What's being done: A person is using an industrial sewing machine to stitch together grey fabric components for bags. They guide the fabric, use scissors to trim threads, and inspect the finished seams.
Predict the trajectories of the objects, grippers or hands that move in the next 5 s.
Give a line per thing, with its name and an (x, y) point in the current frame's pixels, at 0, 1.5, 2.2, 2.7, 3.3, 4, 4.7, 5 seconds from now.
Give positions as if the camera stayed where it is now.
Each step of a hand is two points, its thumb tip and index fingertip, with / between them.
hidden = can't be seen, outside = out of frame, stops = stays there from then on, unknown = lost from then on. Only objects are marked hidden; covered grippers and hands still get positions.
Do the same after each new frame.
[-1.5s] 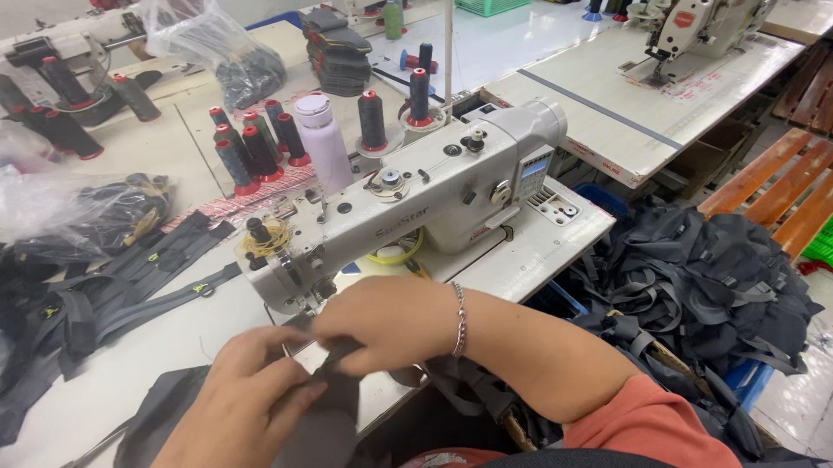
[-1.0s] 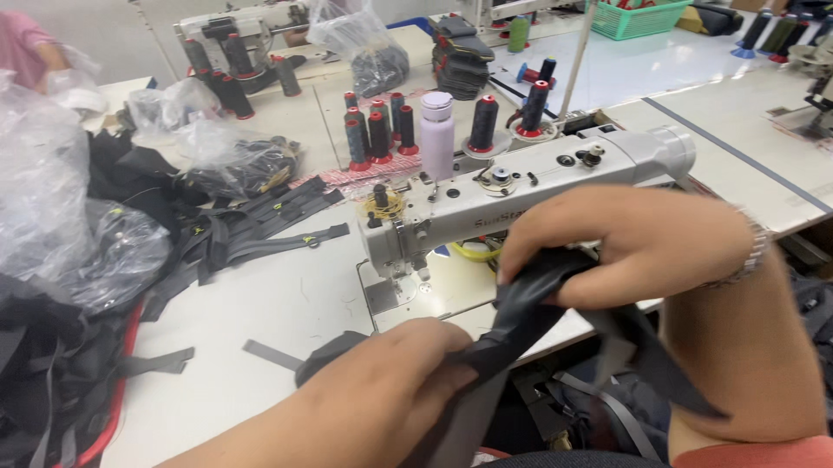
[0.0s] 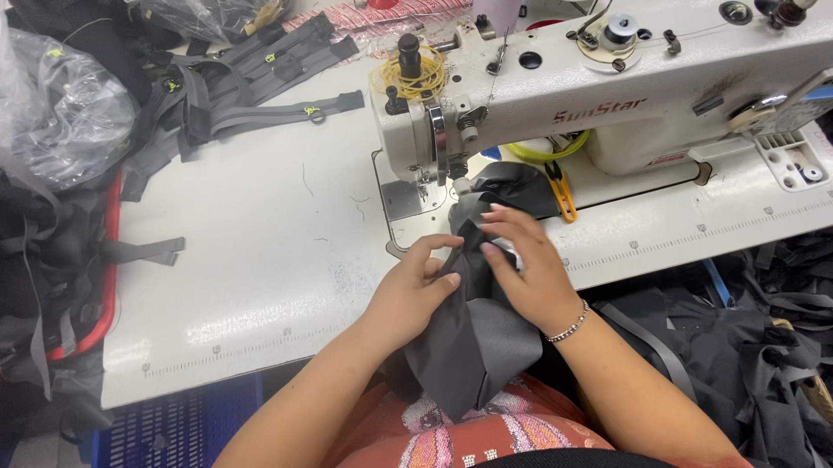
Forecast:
grey fabric piece with strap: (479, 306) (467, 292) (466, 267) (591, 262) (468, 280) (469, 270) (446, 271) (448, 266)
left hand: (452, 282)/(457, 254) (454, 284)/(456, 246) (436, 308)/(462, 285) (540, 323)/(547, 298) (453, 281)/(450, 264) (459, 295)/(461, 267) (433, 239)/(432, 215) (432, 240)/(430, 212)
right hand: (488, 252)/(482, 236) (499, 271)/(479, 272) (525, 218)/(520, 214) (643, 272)/(649, 275) (455, 247)/(461, 237) (468, 256)/(449, 233) (439, 204)/(440, 201) (427, 191)/(423, 199)

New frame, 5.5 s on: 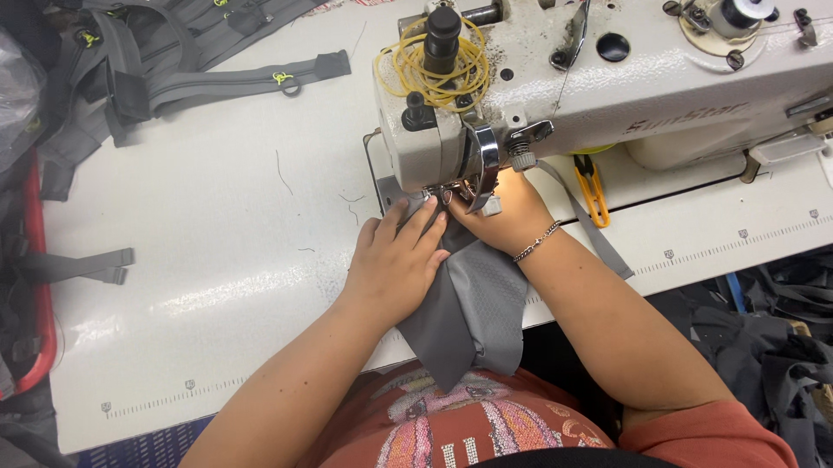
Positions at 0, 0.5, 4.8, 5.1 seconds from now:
metal bobbin case: hidden hidden (384, 397) (376, 359)
left hand: (446, 257)/(441, 223) (444, 257)/(442, 225) (389, 397)/(384, 393) (355, 377)/(379, 345)
right hand: (436, 194)/(451, 182) (433, 193)/(443, 184) (516, 283)/(509, 258) (463, 373)/(447, 355)

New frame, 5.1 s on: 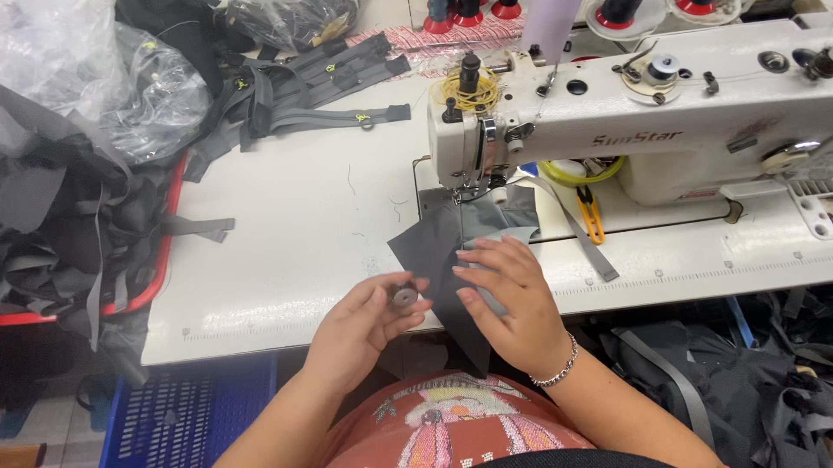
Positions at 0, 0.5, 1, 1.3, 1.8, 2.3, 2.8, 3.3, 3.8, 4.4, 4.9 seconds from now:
metal bobbin case: (404, 298) (472, 311) (461, 303) (473, 303) (475, 298) (466, 295) (415, 260) (478, 277) hidden hidden (448, 265)
small metal bobbin: (404, 298) (472, 311) (461, 303) (468, 302) (478, 300) (487, 281) (498, 288) (485, 285) hidden hidden (448, 265)
left hand: (387, 303)/(407, 291) (476, 329)/(481, 309) (455, 319)/(467, 298) (463, 318)/(478, 298) (467, 321)/(482, 307) (455, 299)/(465, 283) (403, 264)/(412, 254) (469, 290)/(474, 275) (478, 290)/(477, 276) (458, 293)/(467, 291) (438, 264)/(453, 262)
right hand: (467, 296)/(457, 281) (511, 291)/(505, 296) (545, 269)/(537, 276) (477, 316)/(459, 297) (482, 314)/(476, 298) (502, 289)/(492, 277) (508, 296)/(497, 290) (496, 291)/(486, 291) (483, 274)/(488, 275) (502, 278)/(491, 275) (527, 281)/(514, 273)

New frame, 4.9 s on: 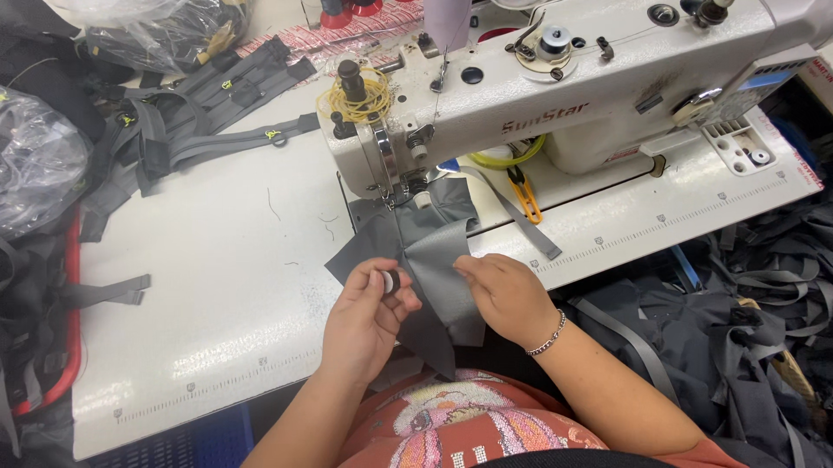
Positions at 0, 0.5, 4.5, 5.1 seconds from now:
grey fabric piece with strap: (419, 260) (419, 260) (419, 260) (398, 270)
orange thread snips: (523, 194) (525, 188) (580, 190) (580, 190)
left hand: (377, 282)/(393, 276) (385, 274)/(405, 267) (336, 426)/(361, 406) (408, 259)/(397, 238)
right hand: (473, 279)/(460, 273) (521, 202)/(534, 190) (482, 234)/(475, 223) (415, 248)/(404, 225)

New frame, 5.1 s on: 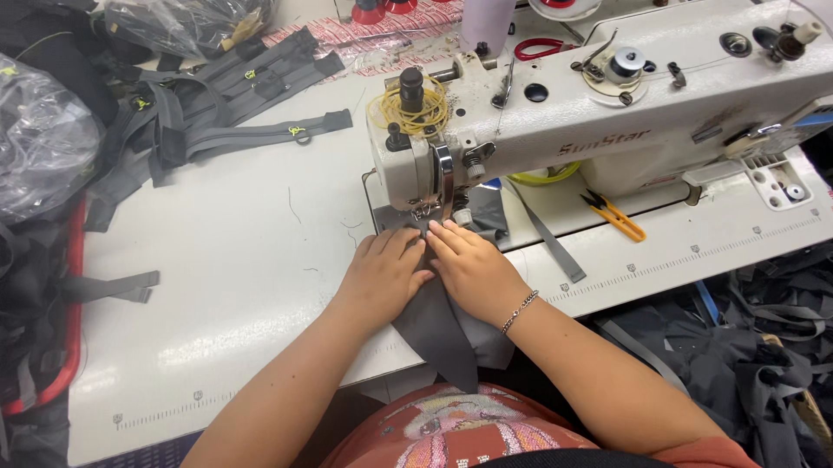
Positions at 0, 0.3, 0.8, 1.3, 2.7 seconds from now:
right hand: (440, 266)/(431, 241) (435, 250)/(433, 222) (436, 239)/(427, 219) (432, 237)/(417, 223) (443, 230)/(427, 220)

